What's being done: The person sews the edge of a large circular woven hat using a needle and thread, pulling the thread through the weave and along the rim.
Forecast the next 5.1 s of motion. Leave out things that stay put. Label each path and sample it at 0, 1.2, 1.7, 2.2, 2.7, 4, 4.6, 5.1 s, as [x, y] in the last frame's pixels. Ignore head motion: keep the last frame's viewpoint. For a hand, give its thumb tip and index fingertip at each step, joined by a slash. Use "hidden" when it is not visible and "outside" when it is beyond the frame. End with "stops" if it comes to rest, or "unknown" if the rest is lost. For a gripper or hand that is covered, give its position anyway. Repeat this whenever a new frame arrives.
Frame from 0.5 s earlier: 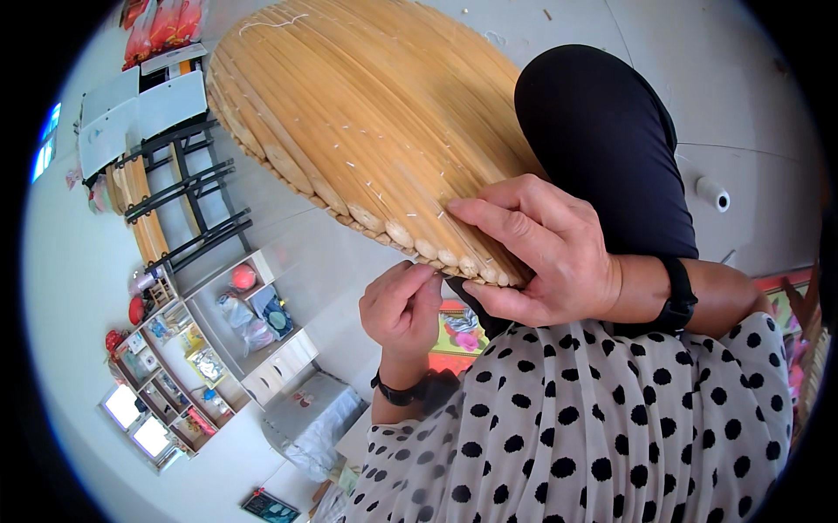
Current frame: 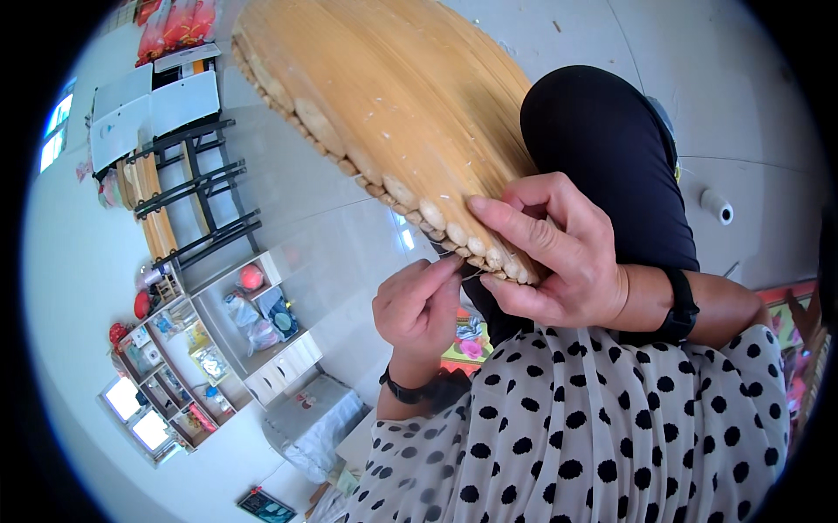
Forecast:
large round woven hat: [399, 124] [466, 122] [467, 117] [465, 110] [424, 88] [405, 92] stops
sewing needle with white thread: [465, 265] [496, 219] [505, 220] [512, 195] [483, 209] [479, 229] stops
left hand: [448, 269]/[450, 259] [458, 237]/[465, 223] [494, 236]/[513, 197] [476, 224]/[494, 199] [459, 223]/[464, 211] [467, 226]/[466, 215] [459, 233]/[462, 220] [457, 234]/[460, 225]
right hand: [499, 265]/[471, 202] [522, 247]/[511, 165] [544, 220]/[530, 151] [540, 219]/[518, 141] [514, 238]/[492, 160] [507, 247]/[489, 172] [514, 257]/[509, 193] [518, 244]/[510, 216]

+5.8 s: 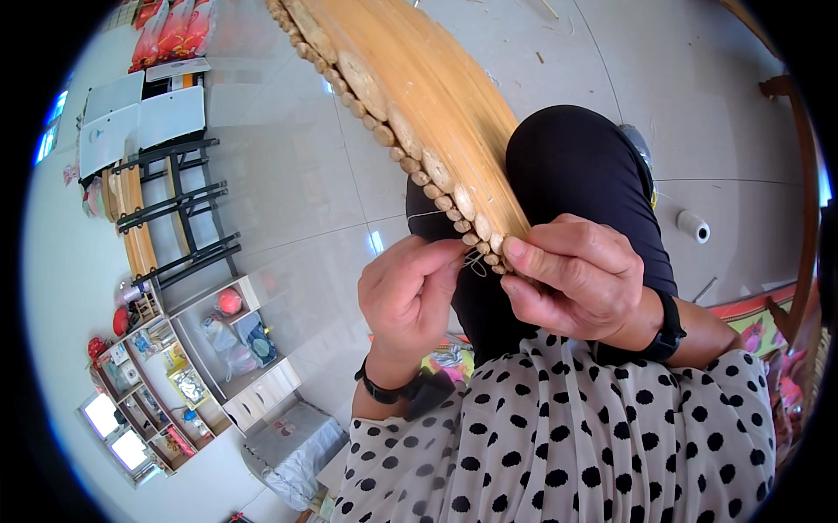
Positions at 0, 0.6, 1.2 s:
sewing needle with white thread: [470, 254] [519, 225] [505, 221]

